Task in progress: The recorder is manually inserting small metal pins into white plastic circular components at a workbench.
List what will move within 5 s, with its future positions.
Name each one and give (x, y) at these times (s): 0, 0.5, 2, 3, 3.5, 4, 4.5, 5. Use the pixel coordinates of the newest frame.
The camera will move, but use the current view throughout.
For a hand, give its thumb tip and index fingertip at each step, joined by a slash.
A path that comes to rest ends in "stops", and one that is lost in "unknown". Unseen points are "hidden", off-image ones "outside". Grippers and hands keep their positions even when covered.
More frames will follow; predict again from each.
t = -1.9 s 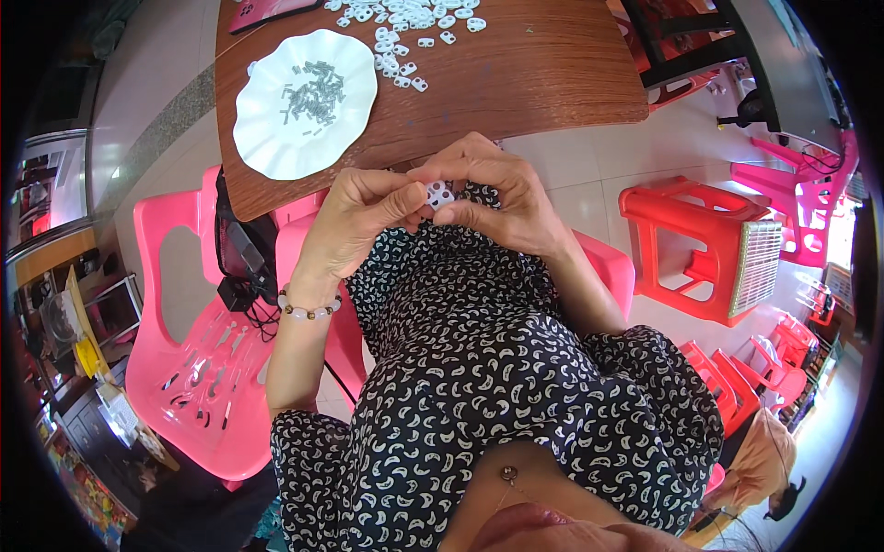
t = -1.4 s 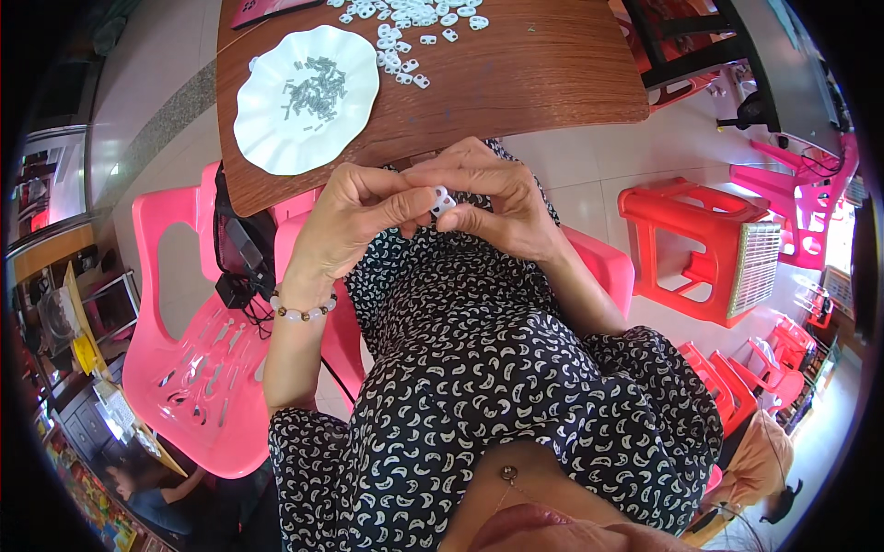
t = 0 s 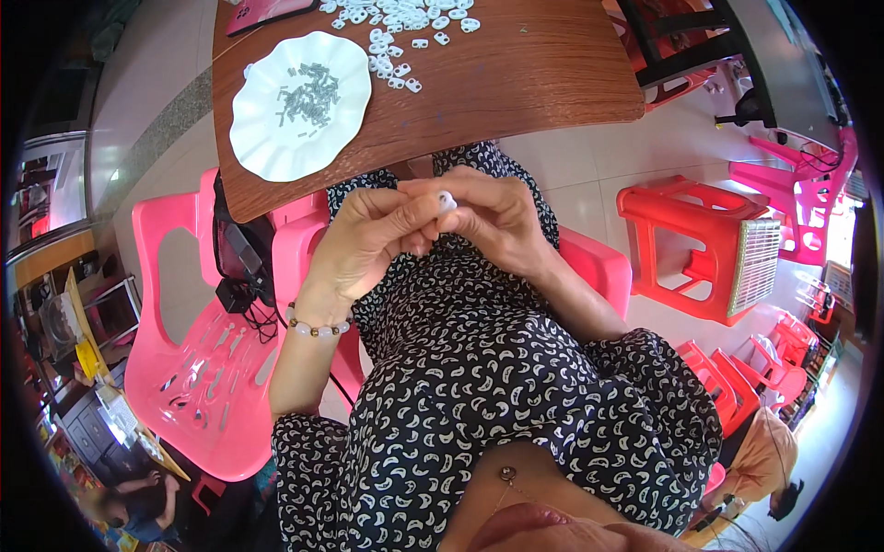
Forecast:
white plastic two-hole component: (446, 201) (443, 183) (448, 189) (444, 192) (441, 191) (431, 191) outside hidden
left hand: (424, 202)/(441, 216) (423, 178)/(440, 192) (429, 183)/(443, 200) (428, 182)/(440, 197) (426, 185)/(437, 196) (409, 180)/(427, 200) (375, 184)/(401, 196) (351, 205)/(373, 216)
right hand: (441, 222)/(416, 186) (448, 198)/(414, 164) (450, 202)/(420, 172) (447, 203)/(416, 175) (449, 207)/(418, 173) (440, 200)/(416, 176) outside outside

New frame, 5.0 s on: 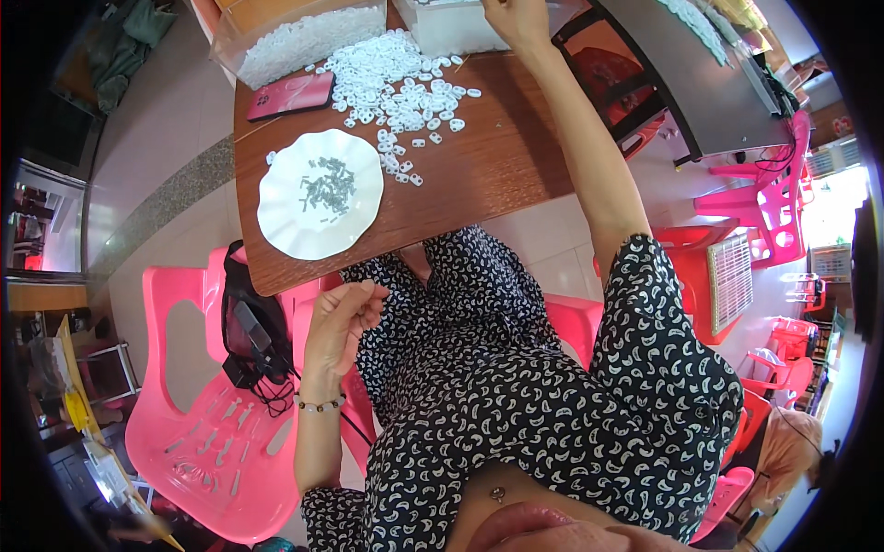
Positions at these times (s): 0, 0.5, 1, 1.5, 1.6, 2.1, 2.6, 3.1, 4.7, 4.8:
white plastic two-hole component: (456, 124) (456, 124) (457, 130) (454, 166) (451, 167) (437, 183) (441, 195) hidden hidden hidden
white plastic two-hole component: hidden hidden (456, 131) (449, 167) (446, 168) (452, 158) (441, 143) stops
left hand: (363, 282)/(381, 292) (374, 278)/(391, 289) (396, 255)/(406, 248) (439, 170)/(443, 180) (437, 173)/(441, 183) (421, 184)/(428, 196) (419, 195)/(434, 205) (357, 212)/(361, 208) (416, 250)/(426, 263) (415, 250)/(425, 262)
right hand: outside (465, 123)/(460, 116) (464, 138)/(467, 126) (459, 173)/(453, 155) (458, 173)/(450, 156) (455, 167)/(451, 150) (442, 199)/(429, 188) (469, 194)/(467, 201) (435, 256)/(435, 251) (435, 255)/(435, 250)

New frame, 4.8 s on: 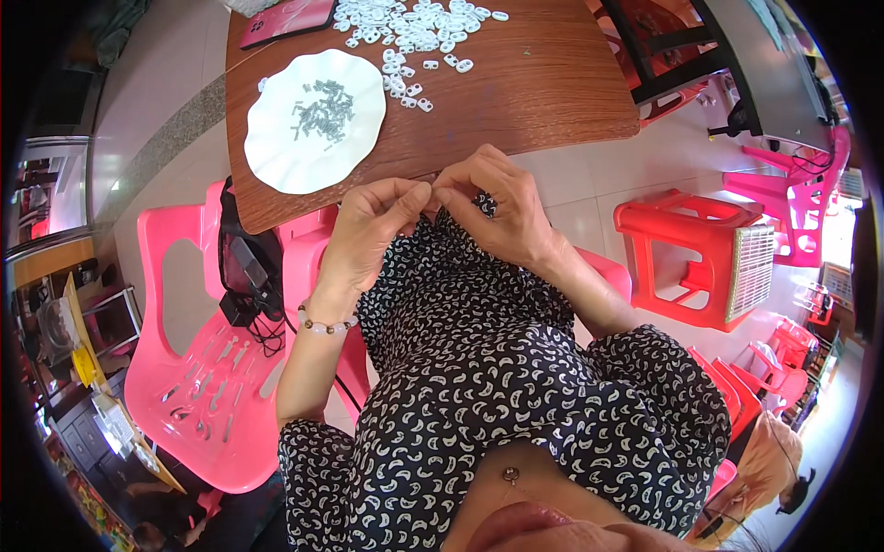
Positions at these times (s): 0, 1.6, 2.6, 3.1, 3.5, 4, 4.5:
white plastic two-hole component: hidden (448, 188) (449, 187) (447, 187) (461, 176) (475, 175) (470, 185)
left hand: (425, 186)/(436, 201) (438, 191)/(442, 201) (438, 192)/(440, 197) (435, 189)/(443, 199) (439, 188)/(442, 195) (400, 202)/(403, 211) (302, 135)/(292, 126)
right hand: (448, 193)/(449, 188) (457, 187)/(460, 193) (455, 189)/(462, 193) (456, 183)/(461, 191) (468, 173)/(465, 184) (483, 165)/(479, 176) (477, 181)/(476, 189)

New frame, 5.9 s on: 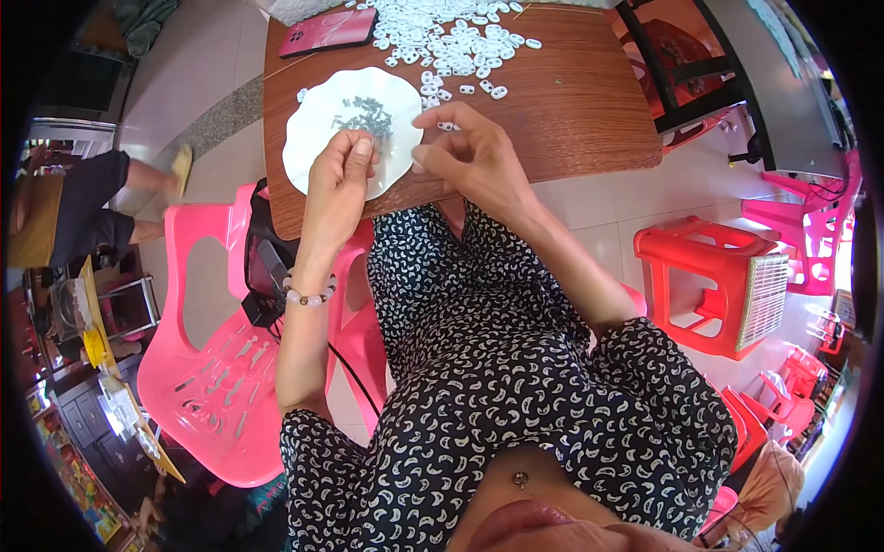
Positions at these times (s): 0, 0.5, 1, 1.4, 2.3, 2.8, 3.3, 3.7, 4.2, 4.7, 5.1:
white plastic two-hole component: hidden hidden hidden hidden hidden hidden (466, 192) (472, 194) (483, 196) (494, 201) (482, 202)
small metal pin: hidden (377, 141) (382, 137) hidden hidden hidden hidden (469, 195) stops
left hand: (367, 141)/(378, 150) (374, 142)/(383, 157) (376, 135)/(386, 145) (369, 131)/(382, 144) (370, 137)/(386, 154) (446, 198)/(453, 208) (450, 193)/(459, 196) (464, 199)/(469, 201) (470, 201)/(477, 203) stops
right hand: (423, 151)/(420, 146) (391, 146)/(387, 137) (385, 133)/(390, 133) (384, 129)/(384, 130) (392, 140)/(391, 133) (464, 202)/(465, 195) (475, 194)/(467, 183) (478, 195)/(477, 195) (489, 199)/(485, 204) (498, 203)/(499, 204) (492, 205)/(486, 199)

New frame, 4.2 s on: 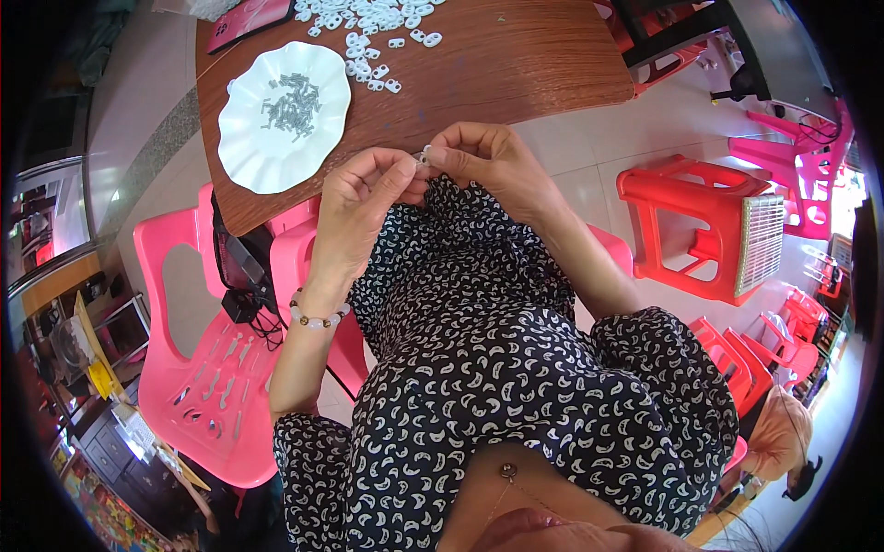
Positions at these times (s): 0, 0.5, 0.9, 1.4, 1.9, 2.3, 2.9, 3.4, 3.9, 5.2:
white plastic two-hole component: (427, 153) (438, 157) (425, 160) (428, 160) (427, 162) (427, 164) (426, 163) (424, 167) stops
left hand: (409, 162)/(420, 163) (409, 162)/(420, 168) (414, 164)/(425, 167) (415, 167)/(423, 169) (411, 168)/(420, 170) (412, 172)/(418, 173) (410, 169)/(418, 174) stops
right hand: (432, 155)/(431, 162) (442, 158)/(444, 160) (436, 162)/(431, 157) (437, 160)/(437, 168) (436, 161)/(441, 169) (434, 163)/(442, 169) (437, 163)/(444, 170) (434, 170)/(443, 171) stops

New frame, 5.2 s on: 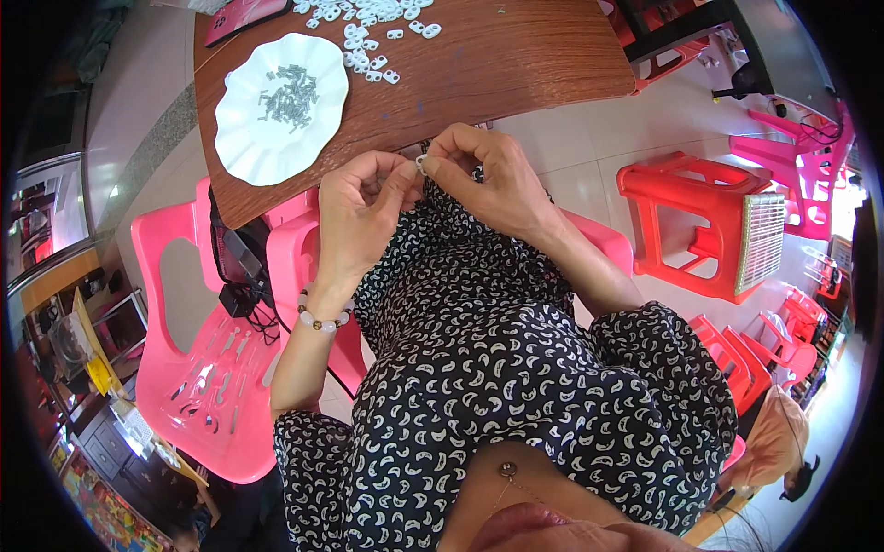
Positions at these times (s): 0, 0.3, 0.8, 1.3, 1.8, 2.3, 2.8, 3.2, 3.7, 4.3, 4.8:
white plastic two-hole component: (421, 163) (420, 161) (420, 149) (420, 152) (418, 156) (420, 143) hidden hidden hidden hidden hidden
right hand: (432, 166)/(440, 167) (431, 164)/(436, 164) (431, 148)/(436, 157) (430, 151)/(435, 157) (427, 157)/(434, 161) (432, 149)/(439, 149) (422, 154)/(414, 143) (418, 157)/(424, 147) (414, 173)/(421, 159) (419, 171)/(423, 158) (426, 160)/(415, 134)

